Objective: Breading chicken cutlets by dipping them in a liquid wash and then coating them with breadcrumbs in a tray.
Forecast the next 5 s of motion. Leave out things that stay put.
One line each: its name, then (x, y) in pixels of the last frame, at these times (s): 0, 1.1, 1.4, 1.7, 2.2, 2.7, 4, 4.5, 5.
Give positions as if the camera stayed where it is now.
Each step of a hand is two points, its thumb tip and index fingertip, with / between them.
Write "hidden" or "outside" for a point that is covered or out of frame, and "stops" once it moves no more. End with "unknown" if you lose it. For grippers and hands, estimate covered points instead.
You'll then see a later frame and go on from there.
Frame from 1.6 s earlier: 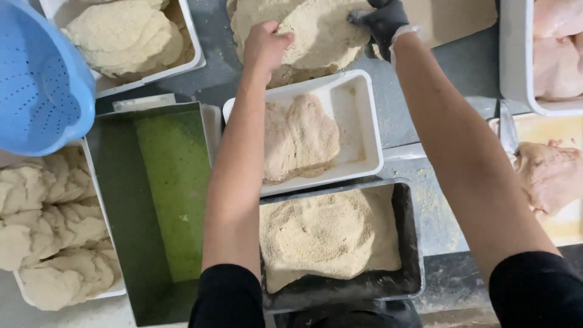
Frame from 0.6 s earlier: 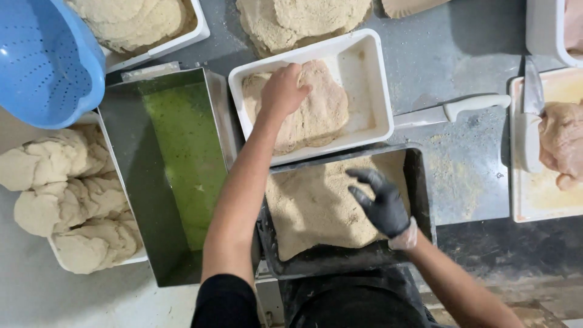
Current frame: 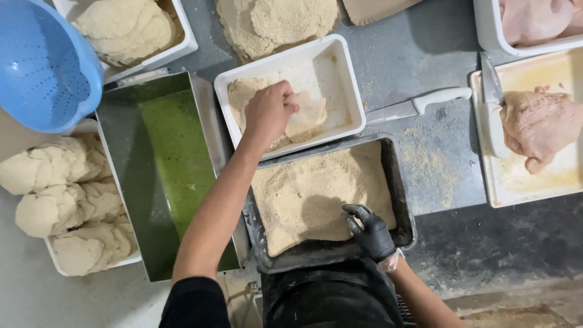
chicken cutlet: (305, 113) (195, 149) (204, 160) (179, 156) (133, 203) (184, 238) (297, 203) (294, 201) (304, 210)
left hand: (292, 108)/(291, 104) (173, 123)/(176, 121) (179, 126)/(178, 130) (163, 135)/(160, 136) (129, 192)/(119, 197) (169, 236)/(162, 232) (294, 230)/(292, 215) (324, 203)/(329, 204) (336, 240)/(326, 213)
right hand: (345, 217)/(342, 206) (348, 216)/(344, 207) (350, 215)/(346, 207) (350, 215)/(347, 208) (269, 218)/(262, 196) (274, 214)/(282, 181) (350, 166)/(353, 152) (349, 167)/(351, 152) (345, 168)/(347, 156)

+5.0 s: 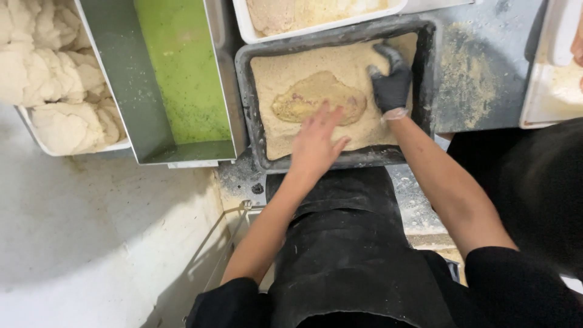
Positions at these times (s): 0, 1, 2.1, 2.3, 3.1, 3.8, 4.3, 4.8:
left hand: (348, 138)/(341, 107) (194, 116)/(164, 108) (256, 242)/(245, 231) (269, 219)/(258, 208) (232, 209)/(218, 192) (242, 222)/(235, 212) (255, 202)/(249, 196) (258, 196)/(253, 190)
right hand: (370, 64)/(376, 47) (326, 122)/(319, 90) (281, 123)/(272, 88) (275, 127)/(265, 97) (294, 120)/(287, 84) (326, 106)/(333, 70) (345, 106)/(369, 91) (365, 106)/(353, 94)

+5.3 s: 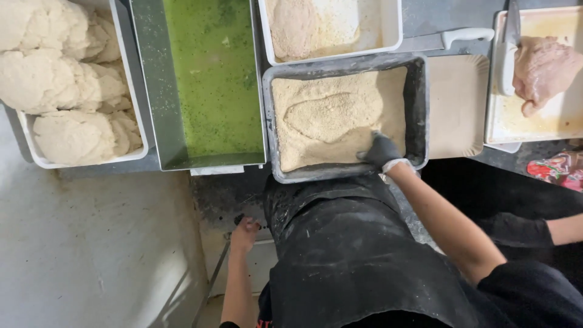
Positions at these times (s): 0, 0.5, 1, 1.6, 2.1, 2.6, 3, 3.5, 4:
left hand: (259, 221)/(251, 219) (255, 231)/(248, 230) (258, 240)/(250, 237) (252, 238)/(249, 236) (255, 239)/(250, 240) (258, 241)/(249, 240) (259, 242)/(251, 239) (257, 238)/(248, 237) (251, 239)/(247, 240)
right hand: (355, 155)/(371, 133) (349, 137)/(345, 127) (378, 75)/(368, 72) (304, 122)/(301, 98) (292, 140)/(277, 117) (302, 134)/(291, 107) (313, 125)/(305, 96) (323, 118)/(316, 92) (335, 108)/(327, 84)

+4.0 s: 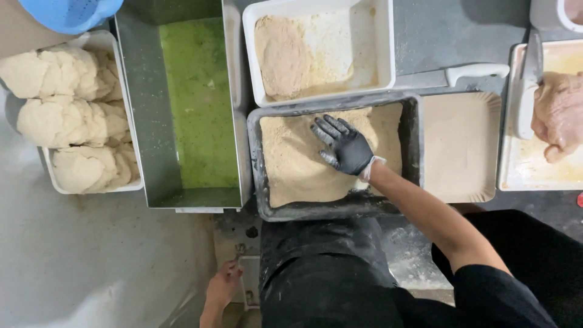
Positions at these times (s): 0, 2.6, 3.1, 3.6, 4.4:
right hand: (323, 152)/(315, 127) outside outside outside outside

